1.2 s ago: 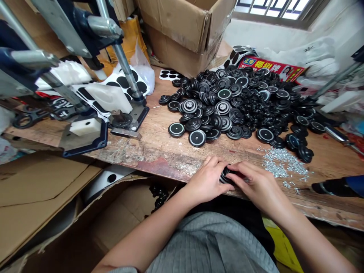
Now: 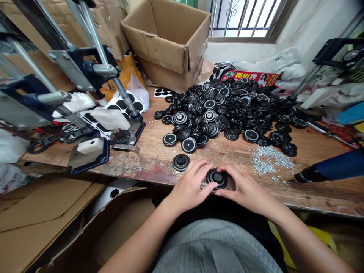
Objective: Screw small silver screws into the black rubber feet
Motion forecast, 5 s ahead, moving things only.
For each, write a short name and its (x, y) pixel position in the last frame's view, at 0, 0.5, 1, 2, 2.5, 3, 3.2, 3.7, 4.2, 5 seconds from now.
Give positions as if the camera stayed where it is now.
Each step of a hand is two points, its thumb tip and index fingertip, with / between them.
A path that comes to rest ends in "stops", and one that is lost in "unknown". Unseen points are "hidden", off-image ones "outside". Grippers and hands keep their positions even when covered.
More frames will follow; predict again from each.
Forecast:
black round rubber foot: (217, 179) (221, 181) (226, 181) stops
left hand: (215, 185)/(215, 166) (229, 197)/(228, 170) (232, 195)/(230, 170) (231, 196)/(226, 160) stops
right hand: (219, 190)/(217, 172) (240, 130)/(236, 126) (231, 163)/(228, 157) (232, 182)/(222, 177) (230, 182)/(220, 175) (226, 181)/(224, 174) (224, 182)/(225, 176) (223, 183)/(226, 178) (230, 182)/(224, 175) (231, 184)/(221, 175)

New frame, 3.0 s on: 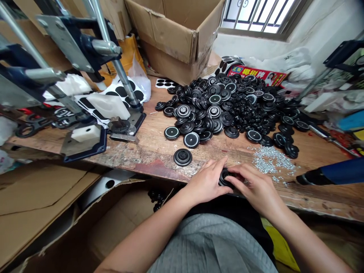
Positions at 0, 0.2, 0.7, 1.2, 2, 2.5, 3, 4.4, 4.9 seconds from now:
black round rubber foot: (227, 178) (227, 178) (227, 178) (227, 179) (226, 179) (226, 179) (226, 179) (227, 181) (202, 171)
left hand: (232, 193)/(229, 157) (233, 193)/(229, 157) (234, 194)/(228, 158) (233, 194)/(229, 157) (233, 195)/(229, 157) (233, 195)/(230, 157) (233, 195)/(229, 157) (234, 197)/(232, 159) (207, 182)/(203, 152)
right hand: (230, 178)/(228, 172) (227, 180)/(229, 174) (227, 180)/(230, 176) (234, 179)/(228, 172) (235, 181)/(224, 173) (234, 181)/(225, 174) (234, 179)/(226, 174) (236, 180)/(224, 176) (237, 155)/(234, 146)

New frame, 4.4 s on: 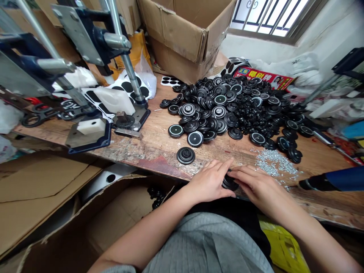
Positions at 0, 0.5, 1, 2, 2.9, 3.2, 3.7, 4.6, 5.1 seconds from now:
black round rubber foot: (230, 180) (205, 170) (196, 154) stops
black round rubber foot: (235, 133) (235, 133) (235, 134) (239, 178) (238, 178) (235, 178) (235, 178) (235, 179) (221, 156)
left hand: (236, 197)/(236, 159) (209, 180)/(207, 150) (199, 163)/(196, 139) (241, 191)/(241, 163) (239, 192)/(239, 163) (237, 190)/(238, 162) (237, 191)/(238, 161) (239, 192)/(238, 162) (224, 162)/(219, 139)
right hand: (239, 181)/(227, 176) (241, 155)/(238, 146) (232, 136)/(235, 128) (254, 133)/(249, 132) (245, 176)/(236, 170) (242, 179)/(234, 171) (241, 176)/(234, 169) (239, 177)/(233, 171) (234, 135)/(232, 131)

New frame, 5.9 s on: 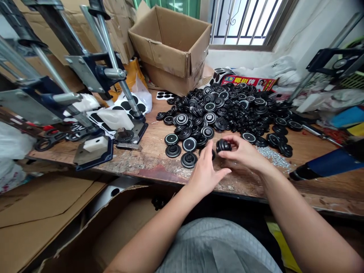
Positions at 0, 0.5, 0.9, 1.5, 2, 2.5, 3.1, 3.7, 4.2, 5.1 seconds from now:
black foot with silver ring: (220, 146) (221, 169) (220, 173) (219, 175) (213, 177) (211, 176) (208, 172) (211, 175) (211, 174) (208, 173)
black foot with silver ring: (226, 146) (229, 168) (230, 167) (232, 165) (254, 149) (225, 141) (223, 150) stops
left hand: (228, 171)/(212, 141) (233, 184)/(228, 158) (234, 186)/(227, 162) (227, 177)/(222, 163) (218, 173)/(218, 166) (214, 169)/(213, 166) (209, 166)/(207, 163) (217, 173)/(216, 169) (214, 165)/(212, 165) (215, 165)/(211, 165)
right hand: (218, 153)/(220, 141) (222, 178)/(220, 160) (223, 173)/(224, 161) (231, 165)/(225, 154) (247, 147)/(249, 138) (218, 143)/(221, 135) (225, 158)/(223, 154) (224, 178)/(219, 174) (218, 173)/(218, 172) (214, 171)/(215, 173)

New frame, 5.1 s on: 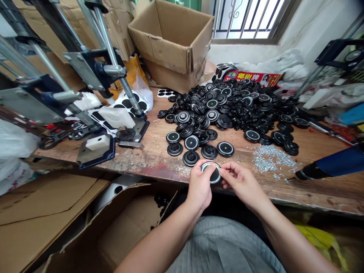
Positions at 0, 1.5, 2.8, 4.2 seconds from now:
black foot with silver ring: (225, 149) (225, 169) (217, 171) (222, 167)
left hand: (218, 164)/(214, 164) (225, 164)/(227, 162) (218, 160)/(222, 166) (217, 162)/(220, 154)
right hand: (217, 170)/(218, 172) (228, 179)/(230, 152) (225, 169)/(223, 174) (235, 166)/(228, 168)

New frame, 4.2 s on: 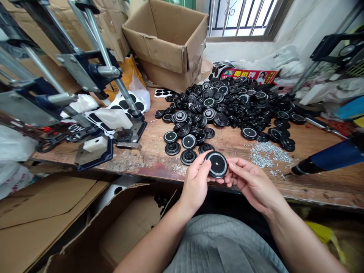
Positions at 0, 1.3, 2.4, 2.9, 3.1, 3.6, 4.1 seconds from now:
black foot with silver ring: hidden (223, 187) (210, 181) (212, 173) (214, 172) (215, 174) (227, 173)
black foot with silver ring: (216, 165) (203, 165) stops
left hand: (212, 160)/(216, 152) (218, 179)/(225, 181) (205, 173)/(212, 167) (216, 177)/(211, 159) (218, 179)/(213, 158) (218, 179)/(214, 159) (240, 175)/(231, 163)
right hand: (229, 163)/(223, 165) (229, 139)/(226, 138) (232, 126)/(233, 126) (227, 181)/(222, 171) (229, 182)/(223, 171) (233, 186)/(222, 175) (240, 185)/(235, 167)

